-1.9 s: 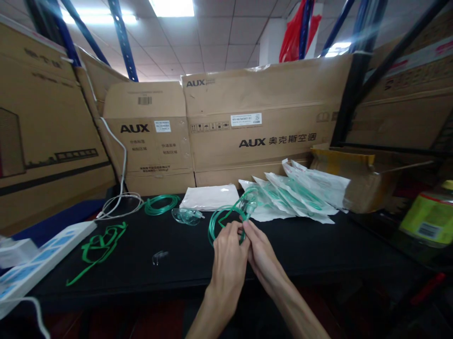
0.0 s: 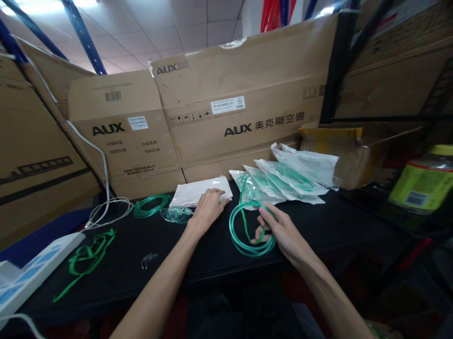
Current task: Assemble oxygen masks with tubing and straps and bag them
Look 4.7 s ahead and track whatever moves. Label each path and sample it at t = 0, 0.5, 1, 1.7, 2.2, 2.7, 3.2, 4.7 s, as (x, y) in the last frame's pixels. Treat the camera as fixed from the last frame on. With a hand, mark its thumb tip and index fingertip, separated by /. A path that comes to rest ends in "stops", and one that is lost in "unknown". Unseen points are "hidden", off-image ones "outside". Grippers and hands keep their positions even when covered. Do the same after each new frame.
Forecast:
oxygen mask with coiled green tubing and strap: (251, 220) (254, 218) (308, 214) (291, 258) (289, 274) (278, 308) (278, 306) (237, 242)
white and clear packaging pouch: (200, 191) (203, 188) (223, 213) (216, 218) (218, 220) (218, 213) (216, 212) (228, 201)
left hand: (226, 199)/(224, 194) (217, 183)/(220, 181) (216, 248)/(227, 250) (230, 253)/(228, 241) (223, 249)/(228, 244) (217, 234)/(217, 236) (222, 231)/(222, 228) (212, 221)/(199, 216)
right hand: (256, 207)/(257, 214) (262, 204)/(259, 211) (319, 201)/(320, 213) (290, 234)/(300, 247) (286, 246)/(295, 262) (271, 273)/(283, 292) (268, 269)/(283, 291) (247, 222)/(249, 227)

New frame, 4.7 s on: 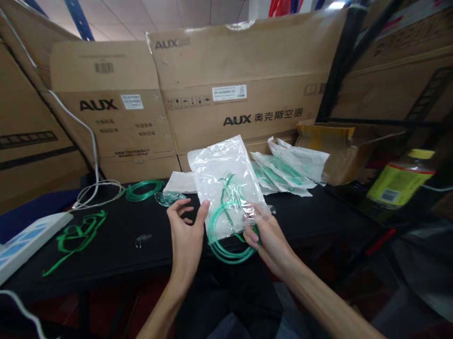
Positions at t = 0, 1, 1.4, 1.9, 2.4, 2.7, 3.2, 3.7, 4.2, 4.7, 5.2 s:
oxygen mask with coiled green tubing and strap: (232, 224) (227, 223) (225, 224) (227, 219) (231, 217) (234, 211) (228, 201) (225, 195) (229, 187) (212, 189) (212, 189)
white and clear packaging pouch: (226, 186) (216, 194) (215, 196) (219, 201) (222, 206) (220, 203) (230, 197) (230, 191) (233, 193) (216, 196) (218, 196)
left hand: (209, 204)/(196, 200) (216, 200)/(214, 193) (205, 196)/(210, 193) (202, 206)/(213, 202) (228, 225)/(222, 219) (236, 218)/(240, 212) (249, 224)/(254, 219) (255, 230)/(263, 227) (214, 209)/(203, 202) (225, 203)/(217, 195) (220, 200)/(213, 194)
right hand: (244, 206)/(244, 212) (244, 209)/(242, 209) (241, 221)/(237, 211) (248, 219)/(246, 209) (246, 219)/(250, 208) (240, 224)/(241, 211) (235, 221)/(238, 219) (236, 205)/(239, 210) (241, 200)/(239, 196) (238, 215)/(238, 207) (242, 197)/(242, 192)

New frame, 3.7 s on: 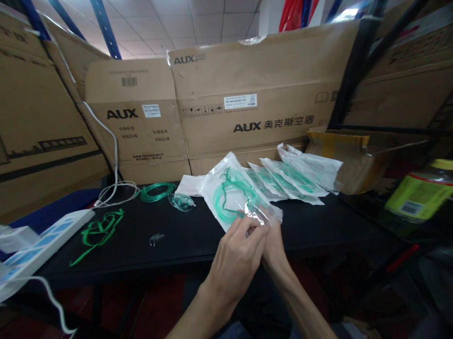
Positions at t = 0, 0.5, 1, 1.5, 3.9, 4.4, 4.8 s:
oxygen mask with coiled green tubing and strap: (235, 200) (238, 192) (223, 193) (223, 193) hidden hidden hidden
white and clear packaging pouch: (239, 196) (243, 198) (226, 200) (228, 200) (314, 162) stops
left hand: (265, 235)/(273, 233) (224, 213)/(214, 205) (235, 207)/(226, 199) (230, 204)/(223, 198) (243, 215)/(242, 223) (250, 222)/(248, 235) (254, 229)/(250, 245)
right hand: (246, 209)/(248, 214) (250, 204)/(249, 201) (248, 219)/(247, 212) (251, 202)/(251, 197) unknown

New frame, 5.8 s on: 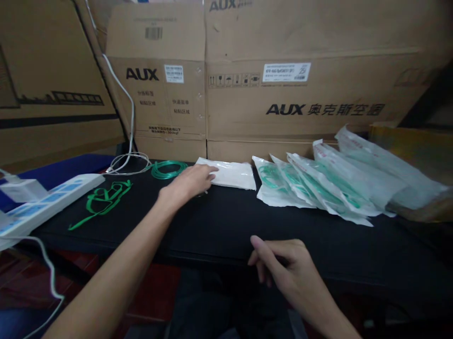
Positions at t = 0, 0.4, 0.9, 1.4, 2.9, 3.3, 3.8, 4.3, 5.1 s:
clear green oxygen mask shell: hidden (195, 186) (197, 185) (244, 211) (250, 233) (249, 232) (249, 233) (250, 230) (249, 227)
left hand: (212, 177)/(217, 170) (182, 180)/(192, 175) (183, 181)/(189, 177) (166, 218)/(170, 213) (241, 215)/(247, 218) (239, 213)/(245, 215) (239, 216)/(243, 218) (239, 217)/(241, 216) (241, 225)/(243, 215)
right hand: (247, 239)/(248, 271) (198, 191)/(206, 177) (204, 180)/(206, 175) (245, 211)/(240, 207) (245, 225)/(237, 221) (246, 225)/(237, 223) (245, 224)/(237, 225) (245, 221)/(236, 222) (247, 218)/(235, 217)

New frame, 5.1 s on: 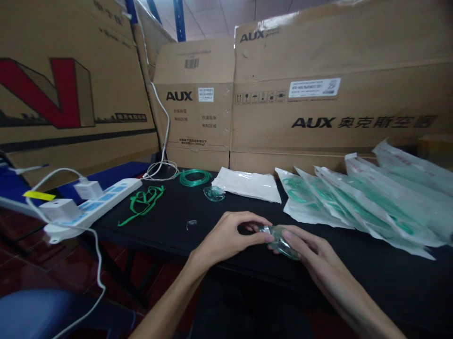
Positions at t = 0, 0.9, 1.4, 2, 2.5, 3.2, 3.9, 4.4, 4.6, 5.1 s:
clear green oxygen mask shell: (283, 241) (285, 241) (285, 244) (285, 245) (283, 241) (282, 238) (292, 258) (293, 260) (294, 262) (290, 253)
small metal nose clip: (267, 232) (268, 232) (270, 235) (268, 234) (263, 223) (267, 233) (278, 249) (276, 251) (276, 250) (276, 240)
left hand: (275, 238)/(275, 228) (272, 236)/(275, 228) (272, 235)/(274, 229) (269, 231)/(273, 228) (265, 219)/(268, 214) (271, 229)/(271, 226) (281, 245)/(279, 242) (279, 245)/(277, 242) (280, 245)/(277, 243) (283, 229)/(277, 248)
right hand: (282, 232)/(266, 230) (276, 240)/(271, 234) (277, 240)/(268, 235) (276, 246)/(270, 238) (276, 240)/(273, 231) (272, 254)/(275, 223) (285, 246)/(282, 243) (286, 249)/(283, 245) (287, 250)/(283, 243) (289, 248)/(284, 234)

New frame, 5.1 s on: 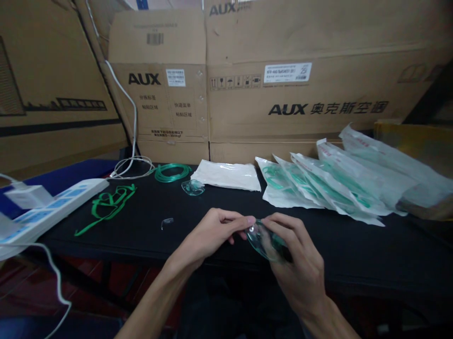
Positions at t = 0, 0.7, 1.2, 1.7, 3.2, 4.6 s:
clear green oxygen mask shell: (265, 240) (269, 224) (268, 226) (263, 220) (260, 219) (258, 222)
small metal nose clip: (252, 229) (259, 218) (258, 220) (257, 216) stops
left hand: (258, 217)/(254, 237) (260, 214)/(264, 224) (259, 214)/(258, 229) (256, 210)/(256, 219) (257, 211)/(258, 214) (257, 211)/(254, 221)
right hand: (265, 236)/(258, 223) (257, 226)/(255, 211) (254, 227)/(253, 213) (256, 229)/(256, 205) (266, 217)/(261, 212) (264, 223)/(255, 216)

